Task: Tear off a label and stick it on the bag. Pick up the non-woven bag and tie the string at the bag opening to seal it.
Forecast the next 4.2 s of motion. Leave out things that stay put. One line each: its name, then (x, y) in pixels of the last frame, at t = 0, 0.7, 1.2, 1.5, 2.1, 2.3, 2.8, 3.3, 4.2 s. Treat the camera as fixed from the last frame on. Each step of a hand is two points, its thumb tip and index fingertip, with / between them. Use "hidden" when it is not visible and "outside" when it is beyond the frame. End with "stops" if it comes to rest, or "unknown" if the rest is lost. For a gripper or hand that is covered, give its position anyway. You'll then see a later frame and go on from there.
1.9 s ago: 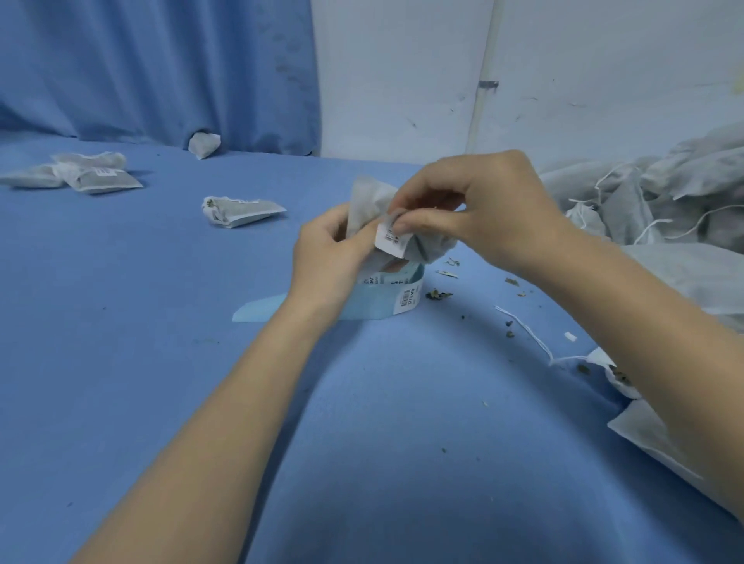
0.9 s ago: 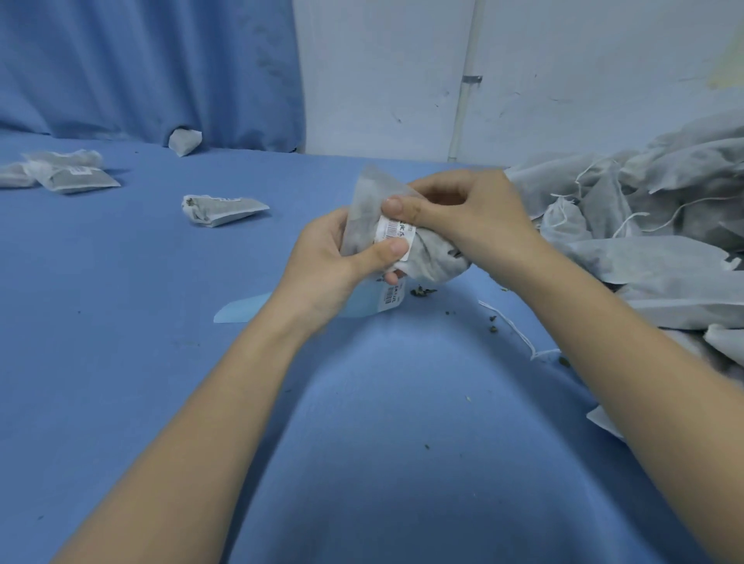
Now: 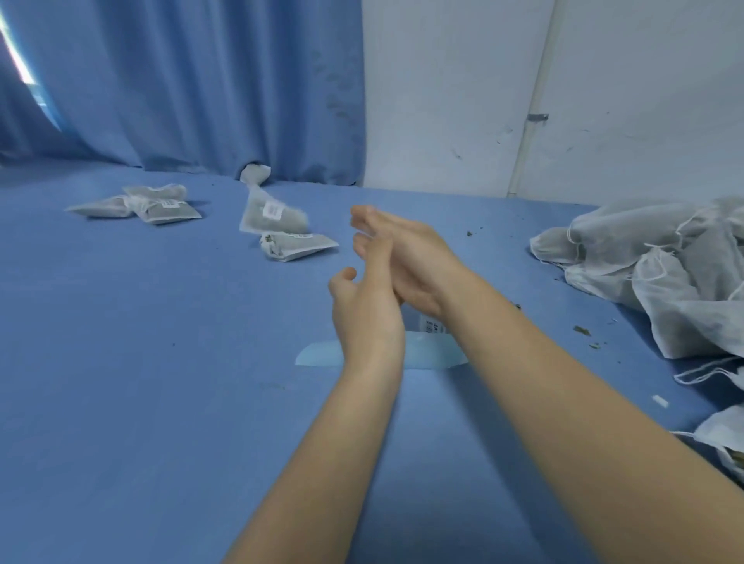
white non-woven drawstring bag: (711, 322) outside outside (617, 281) (642, 326) (652, 328) (656, 365) (618, 366) (624, 389)
left hand: (397, 227)/(379, 251) outside (639, 301)/(666, 272) (516, 306)/(548, 300) (653, 324)/(625, 291) (669, 333)/(624, 306) (642, 333)/(635, 250) (598, 319)/(633, 280) (656, 319)/(662, 355)
right hand: (358, 214)/(345, 216) outside/(734, 278) outside (728, 247)/(678, 283) (673, 288)/(653, 297) (650, 319)/(643, 288) (633, 337)/(652, 323) (615, 360)/(606, 324) (710, 345)/(710, 365)

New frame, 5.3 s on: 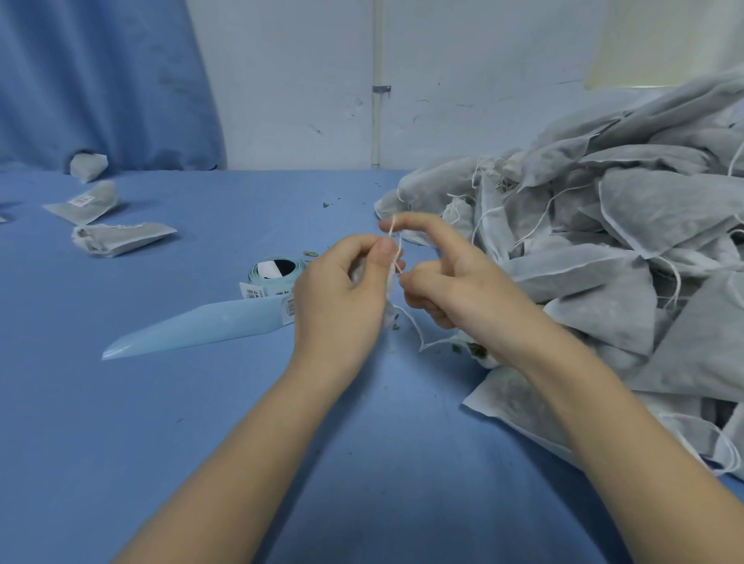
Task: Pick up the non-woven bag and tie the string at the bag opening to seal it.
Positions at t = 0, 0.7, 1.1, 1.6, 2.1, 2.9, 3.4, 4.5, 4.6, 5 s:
white non-woven drawstring bag: (370, 297) (271, 310) (372, 288) (404, 307) (399, 304) (425, 311) (375, 288) (194, 238) (193, 239) (184, 239)
white barcode label: (288, 308) (288, 308) (288, 308) (288, 308) (288, 308) (288, 308) (288, 308) (289, 302) (288, 301) (318, 320)
left hand: (385, 237)/(405, 252) (381, 249)/(377, 263) (397, 253)/(408, 274) (399, 247)/(400, 242) (397, 235)/(399, 240) (437, 295)/(447, 289) (396, 265)/(409, 268) (193, 243)/(162, 225) (192, 244)/(162, 225) (180, 244)/(152, 228)
right hand: (407, 280)/(377, 234) (407, 236)/(397, 271) (418, 267)/(417, 265) (418, 243)/(411, 257) (400, 250)/(409, 259) (465, 214)/(462, 217) (396, 272)/(401, 262) (313, 272)/(295, 285) (310, 274)/(301, 289) (332, 308)/(333, 311)

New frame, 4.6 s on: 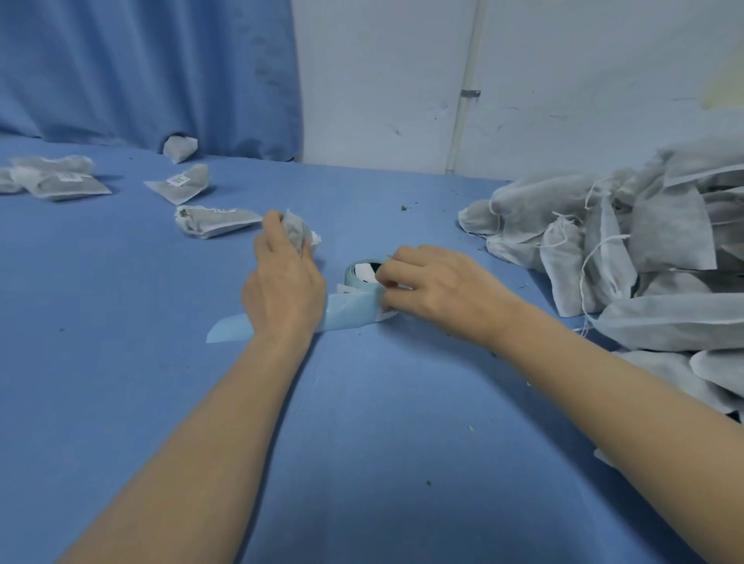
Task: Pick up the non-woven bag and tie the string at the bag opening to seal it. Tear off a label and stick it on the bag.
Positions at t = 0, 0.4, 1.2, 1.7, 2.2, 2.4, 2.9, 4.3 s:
white non-woven drawstring bag: (295, 233) (286, 231) (415, 248) (425, 252) (374, 252) (193, 79) (193, 79) hidden
white non-woven drawstring bag: (565, 266) (565, 266) (565, 266) (565, 266) (565, 266) (565, 266) (565, 266) (475, 284)
white barcode label: (387, 309) (423, 335) (439, 247) (433, 251) (364, 235) (214, 77) hidden hidden
left hand: (296, 238)/(269, 216) (285, 237)/(259, 217) (411, 234)/(418, 236) (430, 270)/(427, 246) (351, 212)/(367, 233) (294, 189)/(328, 225) (373, 262)/(400, 251) (486, 296)/(466, 282)
right hand: (411, 283)/(401, 299) (433, 323)/(435, 327) (418, 238)/(445, 183) (424, 221)/(453, 196) (373, 257)/(423, 239) (296, 165)/(318, 154) (452, 231)/(444, 216) (528, 241)/(526, 203)

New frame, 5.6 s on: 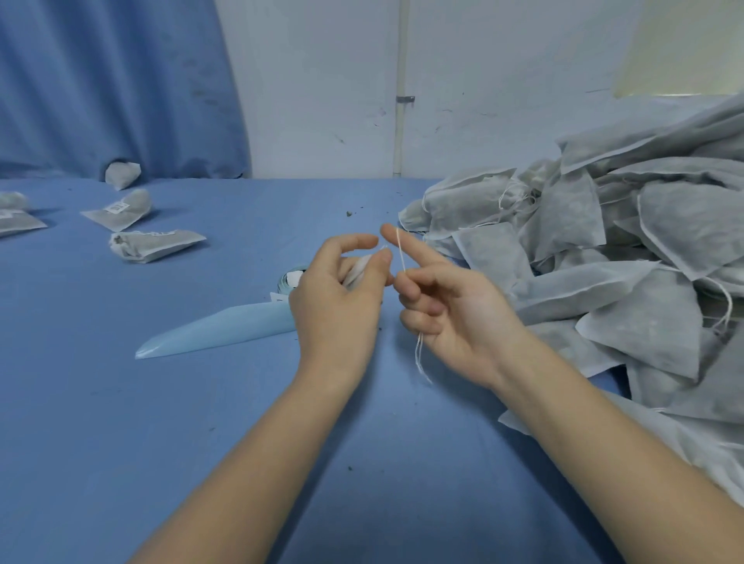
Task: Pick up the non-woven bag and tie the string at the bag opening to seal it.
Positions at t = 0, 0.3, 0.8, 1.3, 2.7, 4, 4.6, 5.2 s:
white non-woven drawstring bag: (360, 271) (364, 280) (363, 343) (301, 357) (416, 393) (332, 262) (245, 247) (260, 246)
left hand: (388, 248)/(386, 243) (394, 249)/(401, 270) (378, 257)/(397, 263) (390, 261)/(394, 276) (353, 240)/(368, 249) (327, 249)/(338, 248) (236, 231)/(241, 232) (252, 229)/(251, 245)
right hand: (403, 279)/(380, 233) (398, 282)/(372, 237) (392, 273)/(390, 283) (406, 267)/(401, 272) (400, 253)/(409, 274) (373, 238)/(372, 238) (329, 299)/(319, 289) (320, 300)/(336, 295)

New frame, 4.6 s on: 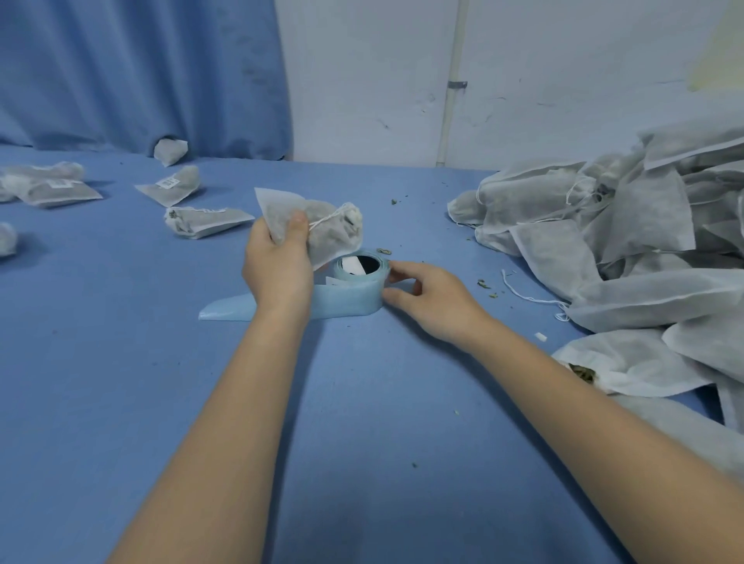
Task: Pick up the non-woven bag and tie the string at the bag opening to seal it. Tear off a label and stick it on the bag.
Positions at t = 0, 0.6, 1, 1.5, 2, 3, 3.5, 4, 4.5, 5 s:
white non-woven drawstring bag: (312, 228) (328, 227) (330, 227) (404, 229) (437, 243) (143, 195) stops
white non-woven drawstring bag: (556, 258) (556, 258) (556, 258) (556, 258) (556, 258) (556, 258) (556, 258) (518, 245) (501, 247) (500, 290)
light blue label roll: (358, 281) (359, 283) (357, 282) (377, 284) stops
white barcode label: hidden (382, 290) (378, 303) (419, 251) (444, 248) (94, 160) (94, 160) (94, 160) (94, 160) hidden
left hand: (297, 211)/(302, 212) (313, 210)/(312, 227) (314, 210)/(313, 218) (397, 225)/(398, 227) (439, 264)/(429, 235) (346, 187)/(375, 202) (491, 256)/(505, 258) (485, 269)/(492, 233) (473, 260)/(464, 237) (503, 290)/(512, 240)
right hand: (383, 288)/(372, 277) (375, 288)/(393, 283) (368, 308)/(388, 307) (410, 241)/(422, 240) (427, 223)/(446, 190) (317, 168)/(315, 191) (514, 251)/(512, 246) (549, 251)/(557, 217) (501, 245)/(502, 238) (494, 280)/(494, 293)

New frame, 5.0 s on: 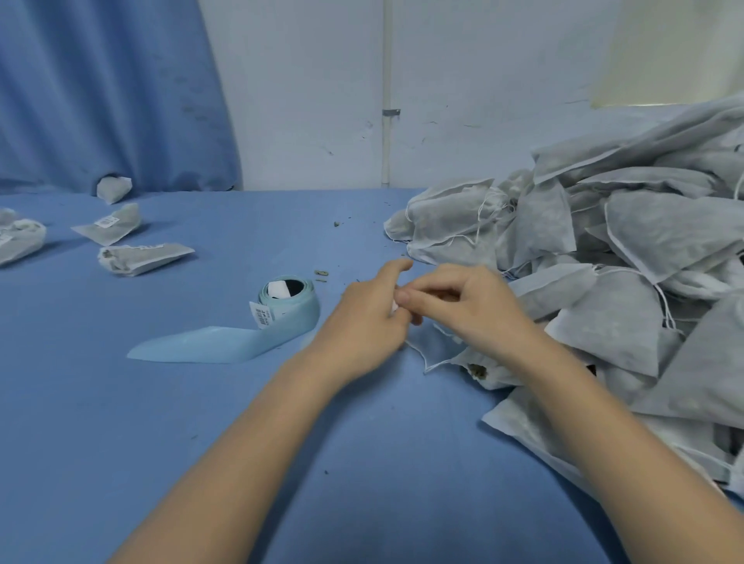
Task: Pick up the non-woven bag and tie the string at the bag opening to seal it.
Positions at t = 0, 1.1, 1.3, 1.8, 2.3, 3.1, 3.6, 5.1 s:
white non-woven drawstring bag: (395, 302) (355, 338) (274, 372) (278, 371) (282, 370) (276, 384) (384, 384) (297, 277)
left hand: (409, 301)/(416, 255) (381, 277)/(382, 291) (373, 278)/(381, 297) (370, 276)/(387, 292) (370, 275)/(374, 289) (375, 277)/(376, 281) (366, 265)/(377, 270) (273, 251)/(281, 272)
right hand: (393, 294)/(392, 306) (382, 309)/(357, 258) (379, 315)/(348, 274) (374, 286)/(377, 294) (387, 286)/(381, 291) (390, 277)/(389, 289) (373, 270)/(380, 282) (342, 239)/(331, 252)

